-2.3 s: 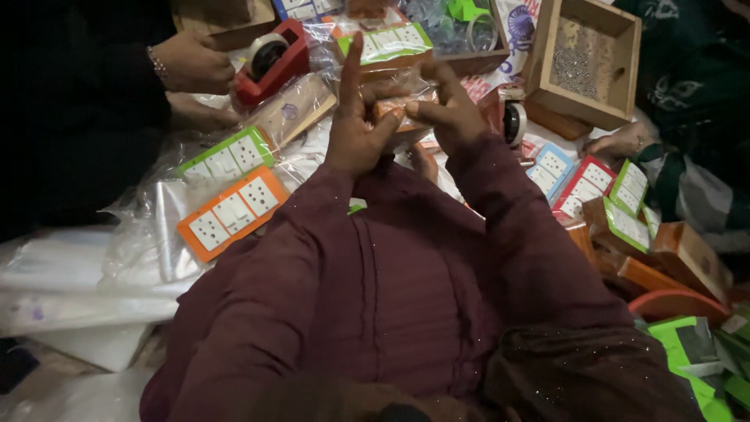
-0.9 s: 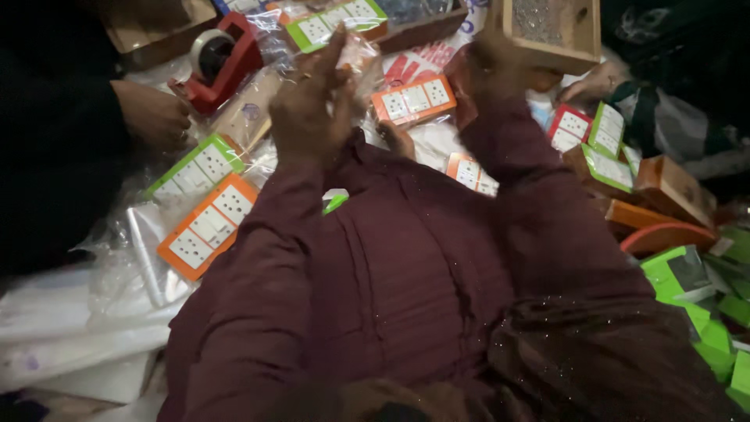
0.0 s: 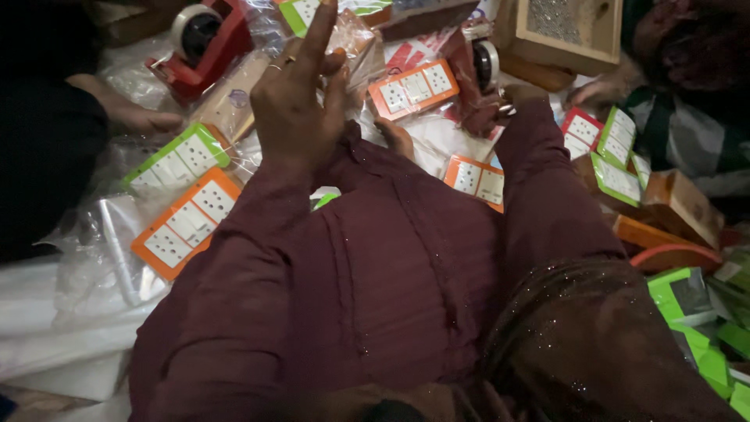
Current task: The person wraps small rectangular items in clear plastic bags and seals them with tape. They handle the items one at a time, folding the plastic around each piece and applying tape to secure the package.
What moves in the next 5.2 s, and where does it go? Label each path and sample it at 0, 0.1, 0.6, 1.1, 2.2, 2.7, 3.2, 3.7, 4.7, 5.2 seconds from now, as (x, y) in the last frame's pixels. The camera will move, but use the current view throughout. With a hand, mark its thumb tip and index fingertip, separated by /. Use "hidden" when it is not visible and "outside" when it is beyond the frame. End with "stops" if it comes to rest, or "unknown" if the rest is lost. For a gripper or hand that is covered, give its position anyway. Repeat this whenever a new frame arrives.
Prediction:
dark green-framed wooden switchboard in clear plastic: (354, 59) (356, 58) (356, 63) (355, 56) (340, 47) (337, 49) (331, 44) (346, 55) (382, 83) (345, 76)
left hand: (340, 71)/(324, 14) (341, 69)/(322, 12) (337, 71)/(320, 18) (356, 73)/(334, 16) (342, 65)/outside (338, 63)/outside (336, 59)/outside (363, 67)/outside (337, 70)/(247, 28) (366, 99)/(261, 25)
right hand: (482, 113)/(485, 95) (488, 116)/(501, 89) (501, 95)/(511, 88) (369, 38)/(380, 52) (515, 51)/(520, 51) (501, 83)/(502, 84) (505, 94)/(505, 93) (414, 17)/(414, 15) (367, 110)/(380, 96) (379, 72)/(381, 23)

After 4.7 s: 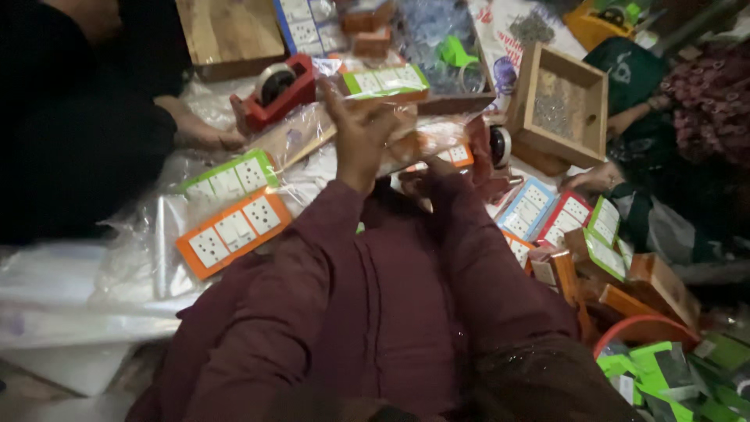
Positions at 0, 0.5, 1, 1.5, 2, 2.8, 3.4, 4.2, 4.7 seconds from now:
dark green-framed wooden switchboard in clear plastic: (420, 143) (393, 132) (388, 115) (381, 118) (394, 123) (396, 112) (389, 110) (377, 117) (380, 122)
left hand: (391, 126)/(325, 84) (408, 153)/(338, 84) (405, 148)/(347, 60) (401, 138)/(342, 67) (408, 134)/(368, 70) (412, 124)/(370, 62) (405, 121)/(362, 60) (387, 121)/(350, 60) (402, 127)/(358, 59)
right hand: (399, 163)/(411, 154) (423, 133)/(427, 97) (397, 151)/(405, 103) (399, 145)/(399, 104) (506, 105)/(512, 87) (523, 152)/(524, 146) (532, 166)/(531, 163) (439, 116)/(439, 126) (397, 132)/(401, 102)

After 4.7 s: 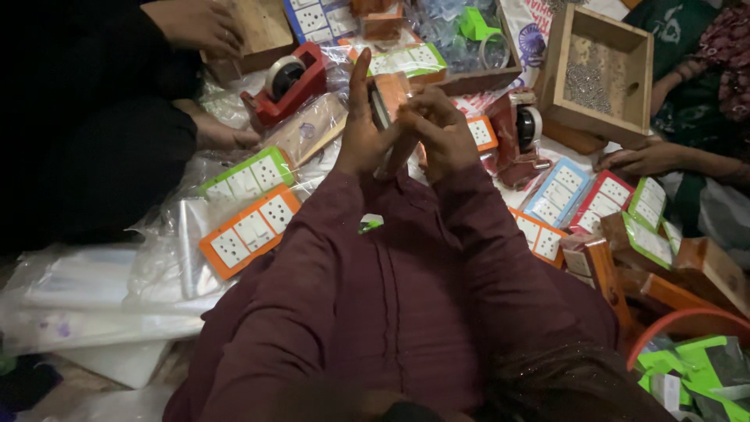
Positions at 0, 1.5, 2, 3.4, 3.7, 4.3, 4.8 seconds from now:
dark green-framed wooden switchboard in clear plastic: (393, 115) (390, 119) (412, 114) (421, 122) (432, 118) (423, 146) (421, 150)
left hand: (416, 118)/(365, 49) (396, 88)/(350, 46) (418, 108)/(409, 60) (442, 163)/(461, 124) (454, 142)/(471, 122) (472, 182)/(503, 180) (478, 194)/(508, 192)
right hand: (411, 123)/(414, 91) (407, 119)/(402, 95) (421, 104)/(423, 92) (555, 170)/(555, 167) (553, 179)/(554, 176) (575, 110)/(575, 108) (475, 148)/(478, 161)

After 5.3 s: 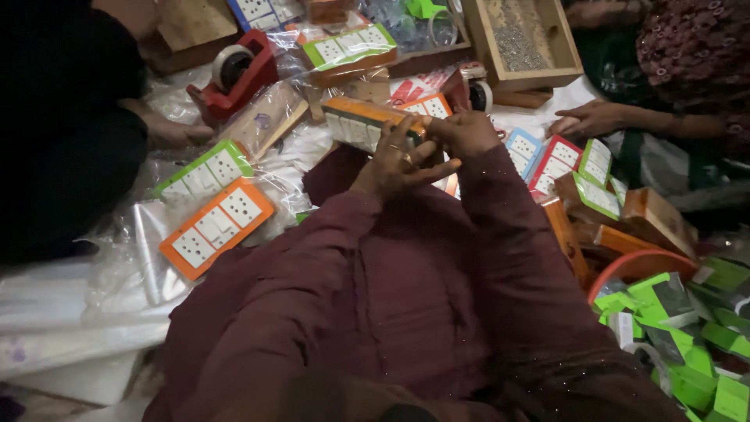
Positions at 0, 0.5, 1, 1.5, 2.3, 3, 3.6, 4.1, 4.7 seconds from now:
dark green-framed wooden switchboard in clear plastic: (375, 127) (395, 120) (398, 126) (379, 116) (367, 105) (379, 102) (368, 104) (378, 119) (376, 115)
left hand: (432, 161)/(461, 169) (414, 139)/(399, 96) (361, 151)/(356, 105) (349, 150)/(341, 115) (348, 151)/(326, 127) (352, 148)/(336, 138) (355, 161)/(336, 121) (357, 164)/(349, 120) (364, 157)/(347, 116)
right hand: (432, 124)/(437, 142) (414, 144)/(435, 134) (434, 98)/(432, 102) (501, 110)/(504, 115) (490, 167)/(495, 156) (350, 130)/(361, 139) (361, 147)/(380, 142) (493, 131)/(506, 134) (496, 158)/(504, 159)

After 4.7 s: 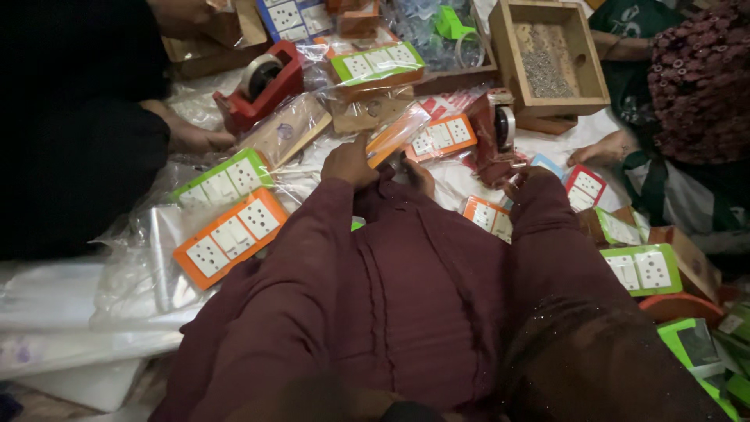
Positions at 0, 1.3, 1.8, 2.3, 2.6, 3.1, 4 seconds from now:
dark green-framed wooden switchboard in clear plastic: (396, 134) (385, 130) (359, 149) (360, 153) (361, 155) (361, 169) (358, 150)
left hand: (381, 174)/(367, 132) (382, 167)/(362, 125) (398, 141)/(378, 110) (396, 144)/(375, 106) (398, 144)/(380, 116) (407, 152)/(388, 117) (398, 145)/(382, 106)
right hand: (513, 183)/(520, 185) (390, 157)/(410, 155) (496, 155)/(521, 159) (513, 188)/(520, 180) (530, 134)/(536, 128) (409, 119)/(425, 135) (419, 124)/(443, 121)

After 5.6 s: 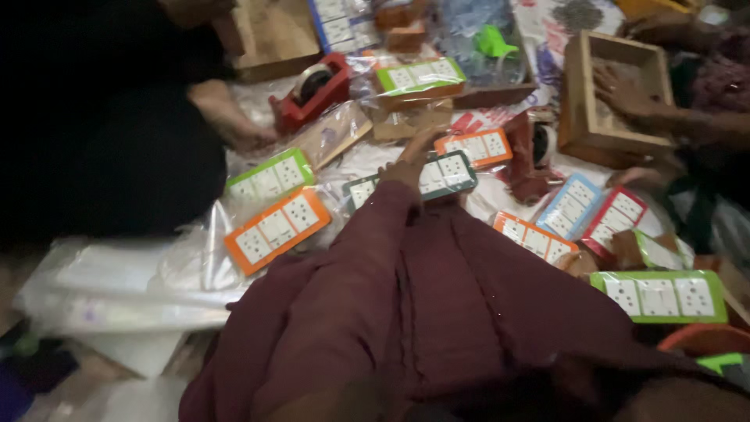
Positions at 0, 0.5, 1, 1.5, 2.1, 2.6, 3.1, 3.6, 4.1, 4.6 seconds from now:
dark green-framed wooden switchboard in clear plastic: (410, 183) (423, 179) (413, 172) (597, 146) outside outside (716, 299) (715, 302) stops
orange-framed switchboard in clear plastic: (473, 148) (473, 148) (473, 148) (473, 148) (473, 148) (473, 148) (473, 148) (473, 148) (480, 149) (481, 133)
left hand: (423, 205)/(431, 141) (413, 137)/(397, 108) (378, 136)/(367, 111) (345, 102)/(333, 82) (378, 135)/(367, 108) (405, 143)/(391, 109) (430, 136)/(411, 103) (434, 132)/(414, 95) stops

